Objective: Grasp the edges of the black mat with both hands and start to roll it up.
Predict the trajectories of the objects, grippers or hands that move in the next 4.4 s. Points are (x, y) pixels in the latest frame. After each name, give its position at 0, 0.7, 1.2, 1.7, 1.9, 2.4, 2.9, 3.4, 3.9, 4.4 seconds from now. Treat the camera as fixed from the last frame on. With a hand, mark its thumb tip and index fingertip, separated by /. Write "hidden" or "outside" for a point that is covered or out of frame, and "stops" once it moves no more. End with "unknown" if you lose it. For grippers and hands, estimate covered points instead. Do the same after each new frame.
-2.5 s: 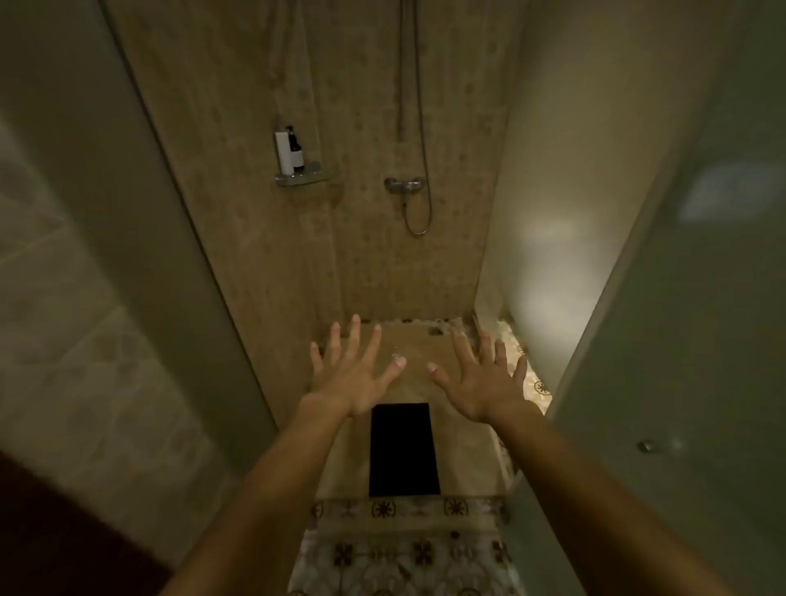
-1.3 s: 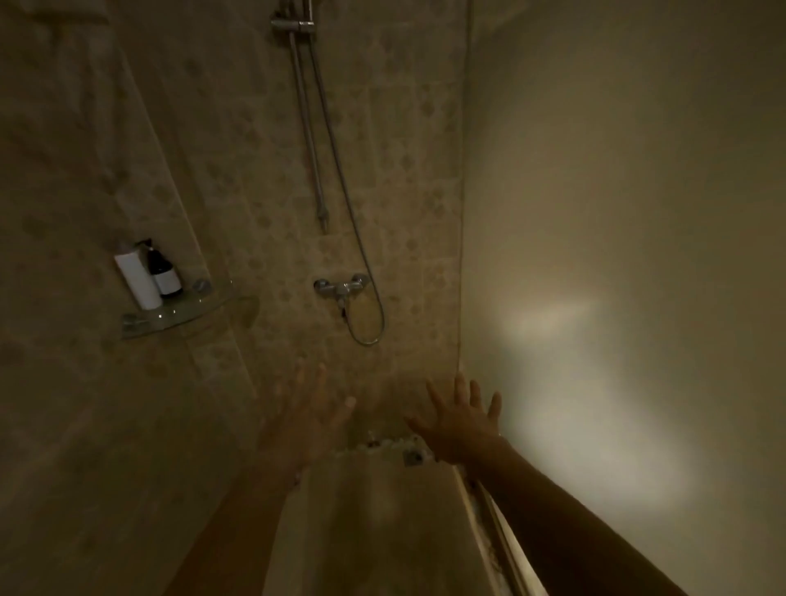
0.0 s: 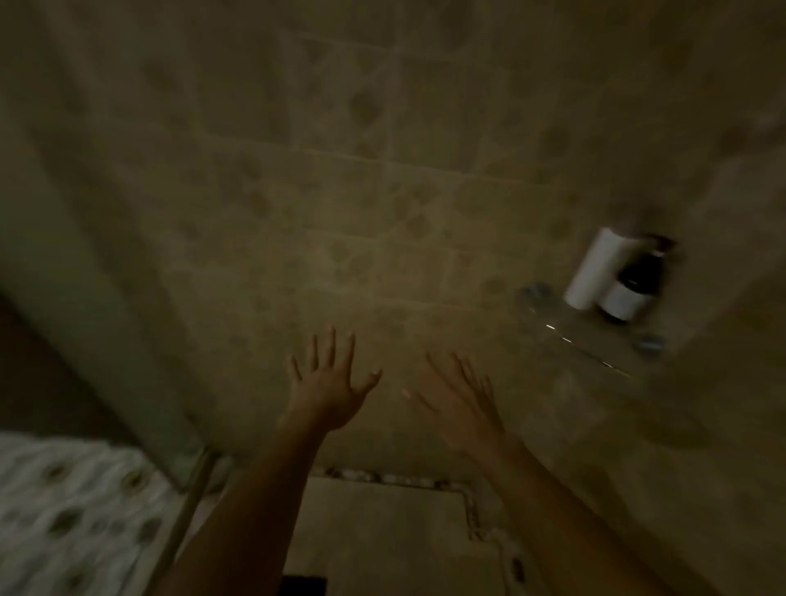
black rubber mat: (303, 586) (303, 586) (303, 586) (303, 586) outside outside outside outside outside outside
left hand: (377, 369)/(347, 331) outside outside outside outside outside outside outside outside outside
right hand: (407, 388)/(426, 348) (63, 521)/(79, 465) outside outside outside outside outside outside outside outside

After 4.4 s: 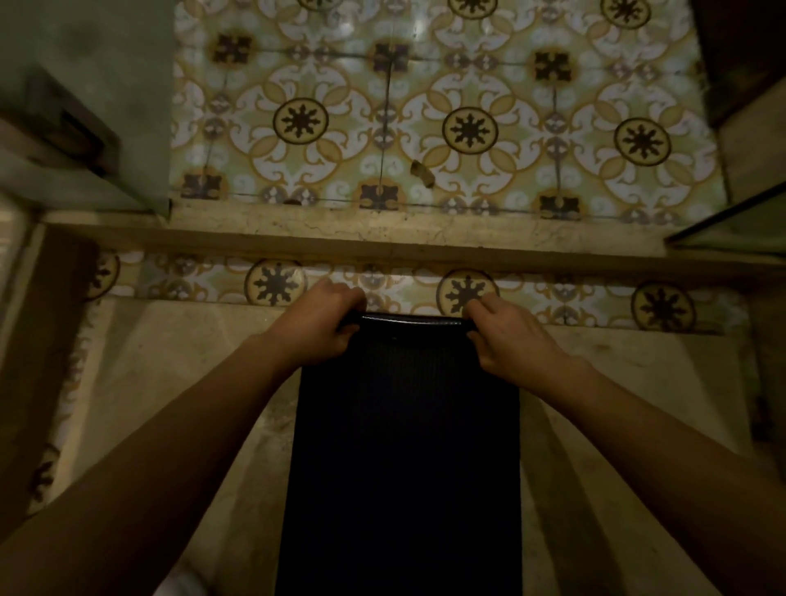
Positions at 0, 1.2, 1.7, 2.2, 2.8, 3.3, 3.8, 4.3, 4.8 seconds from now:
black rubber mat: (404, 465) (402, 476) (401, 480) (401, 487) (401, 492) (402, 494) (402, 485) (404, 476) (404, 468)
left hand: (356, 329)/(360, 312) (361, 344)/(363, 338) (362, 362)/(373, 347) (369, 371)/(375, 365) (369, 378)/(379, 362) (363, 383)/(371, 373) (366, 378)/(372, 362) stops
right hand: (473, 336)/(473, 321) (468, 351)/(470, 340) (473, 364)/(462, 343) (465, 372)/(458, 353) (457, 377)/(455, 354) (464, 391)/(461, 368) (466, 388)/(461, 367) (470, 376)/(463, 358) (466, 376)/(462, 346)

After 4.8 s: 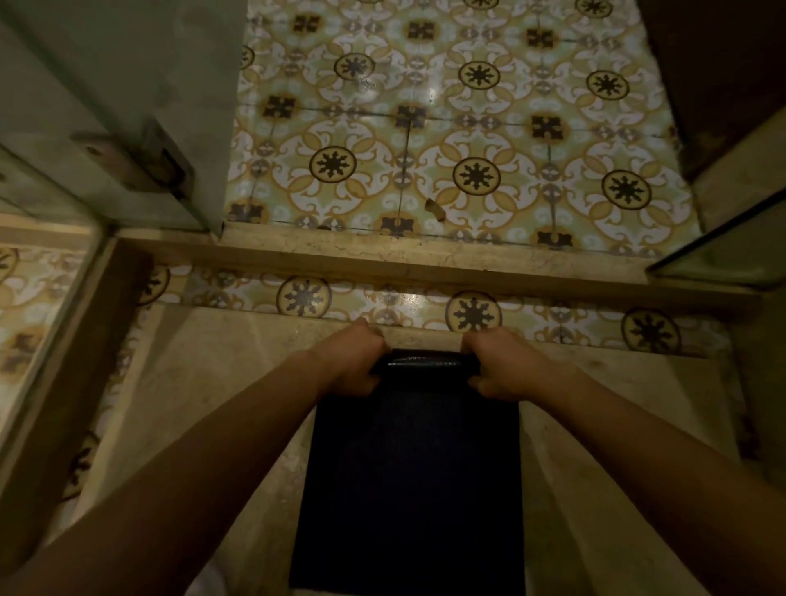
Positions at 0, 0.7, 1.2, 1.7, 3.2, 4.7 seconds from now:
black rubber mat: (413, 469) (415, 452) (416, 441) (416, 442) (414, 457) (423, 423)
left hand: (381, 373)/(387, 360) (384, 354)/(395, 331) (387, 352)/(391, 333) (381, 348)/(391, 335) (378, 375)/(391, 360) (384, 379)/(402, 349)
right hand: (472, 381)/(468, 354) (478, 365)/(475, 349) (474, 361)/(469, 341) (471, 360)/(465, 342) (482, 388)/(471, 359) (485, 383)/(474, 354)

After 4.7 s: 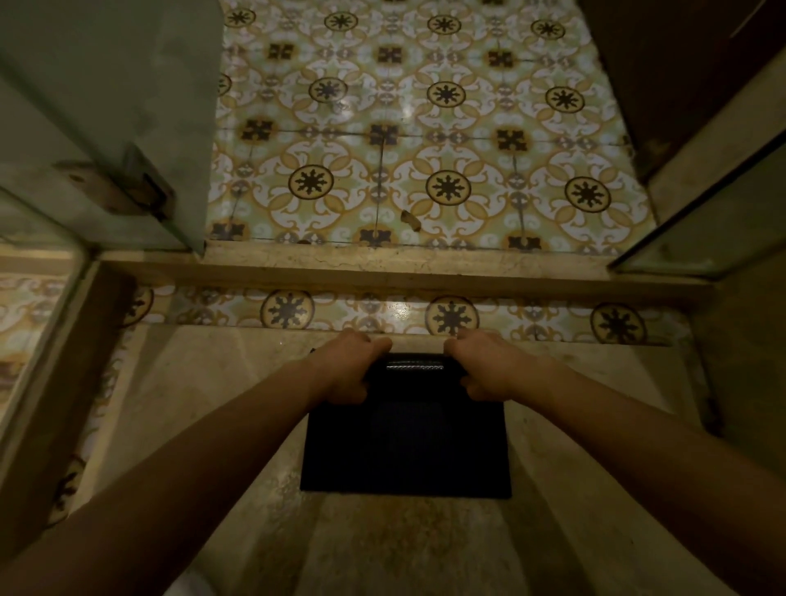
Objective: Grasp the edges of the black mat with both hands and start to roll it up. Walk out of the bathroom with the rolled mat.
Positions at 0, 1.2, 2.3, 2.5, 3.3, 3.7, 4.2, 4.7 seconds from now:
black rubber mat: (407, 424) (408, 444) (407, 471) (409, 475) (415, 477) hidden hidden hidden
left hand: (367, 384)/(383, 354) (371, 429)/(386, 394) (367, 477)/(380, 438) (369, 488)/(386, 438) (345, 517)/(365, 439) unknown
right hand: (464, 381)/(452, 355) (465, 431)/(447, 388) (467, 471)/(450, 434) (467, 480)/(451, 438) (498, 531)/(472, 445) unknown

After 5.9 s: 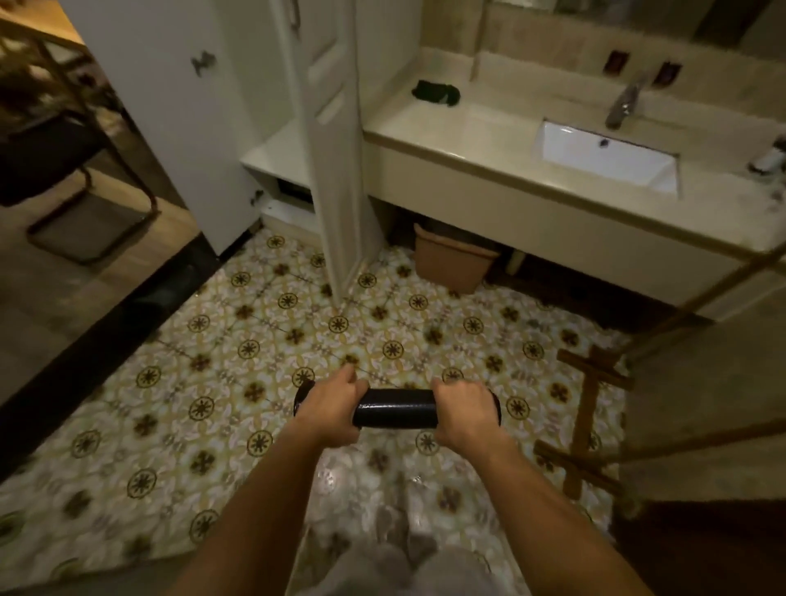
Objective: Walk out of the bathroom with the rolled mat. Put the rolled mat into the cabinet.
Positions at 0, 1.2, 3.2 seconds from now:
black rubber mat: (397, 407) (187, 150) (318, 118)
left hand: (362, 428)/(368, 399) (160, 159)/(164, 144) (301, 116)/(304, 113)
right hand: (438, 426)/(435, 393) (216, 155)/(218, 148) (326, 115)/(340, 121)

